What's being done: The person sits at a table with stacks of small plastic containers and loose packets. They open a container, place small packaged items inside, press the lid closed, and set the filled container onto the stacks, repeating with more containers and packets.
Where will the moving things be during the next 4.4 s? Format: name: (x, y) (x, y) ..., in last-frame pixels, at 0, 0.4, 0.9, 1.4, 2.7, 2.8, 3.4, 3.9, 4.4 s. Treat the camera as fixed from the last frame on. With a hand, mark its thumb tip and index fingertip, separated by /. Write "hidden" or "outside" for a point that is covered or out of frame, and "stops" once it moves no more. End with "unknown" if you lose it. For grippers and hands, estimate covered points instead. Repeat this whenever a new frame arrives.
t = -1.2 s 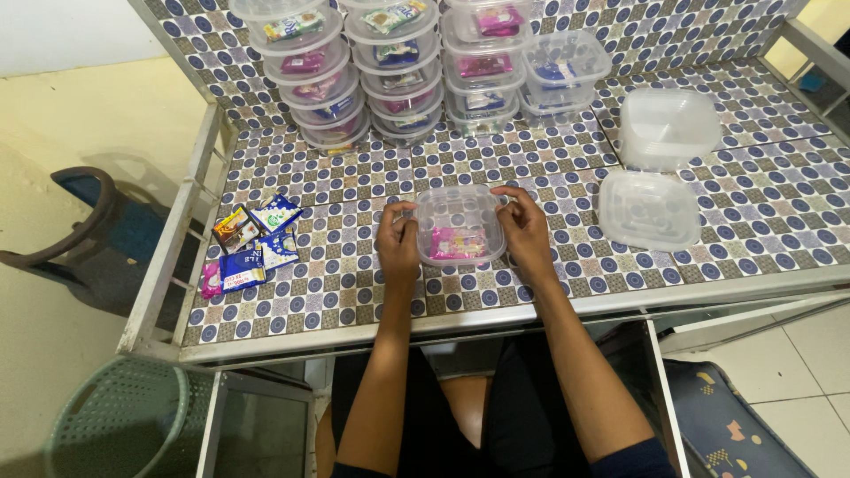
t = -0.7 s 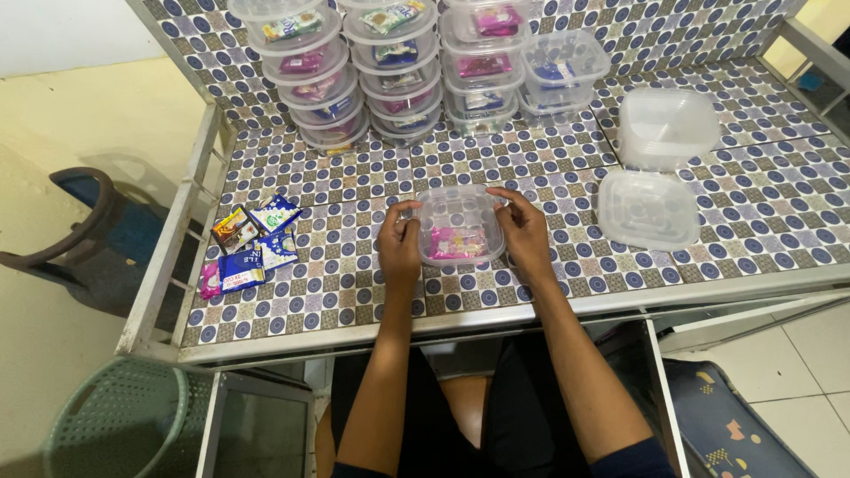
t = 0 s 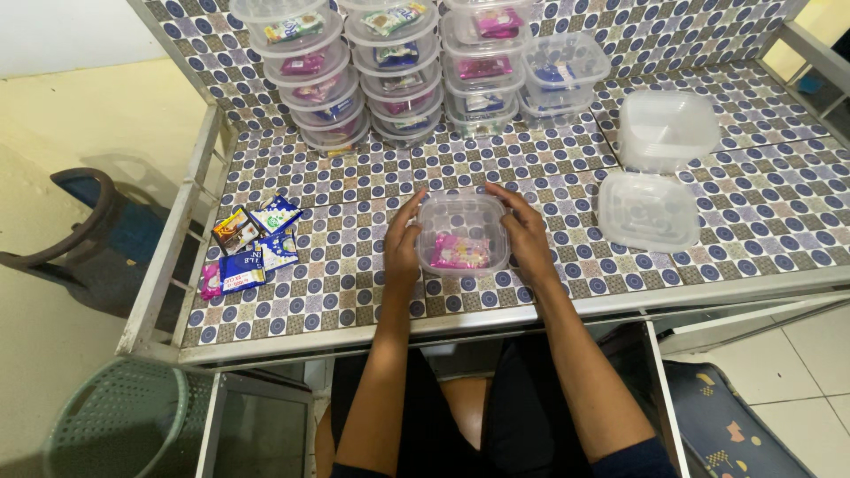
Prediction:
clear lidded plastic container with pink packet: (462, 235) (462, 234) (460, 230) (454, 225) (481, 192) (500, 173) (609, 48) (589, 24) (583, 25)
left hand: (416, 227)/(423, 192) (414, 222)/(434, 197) (410, 221)/(425, 198) (428, 221)/(423, 189) (456, 210)/(438, 180) (475, 196)/(454, 161) (572, 98)/(565, 56) (590, 85)/(571, 40) (596, 92)/(591, 45)
right hand: (500, 219)/(487, 187) (503, 219)/(481, 192) (502, 217)/(491, 181) (463, 236)/(468, 198) (489, 234)/(508, 185) (510, 217)/(527, 168) (622, 82)/(648, 51) (607, 48)/(627, 21) (618, 67)/(647, 38)

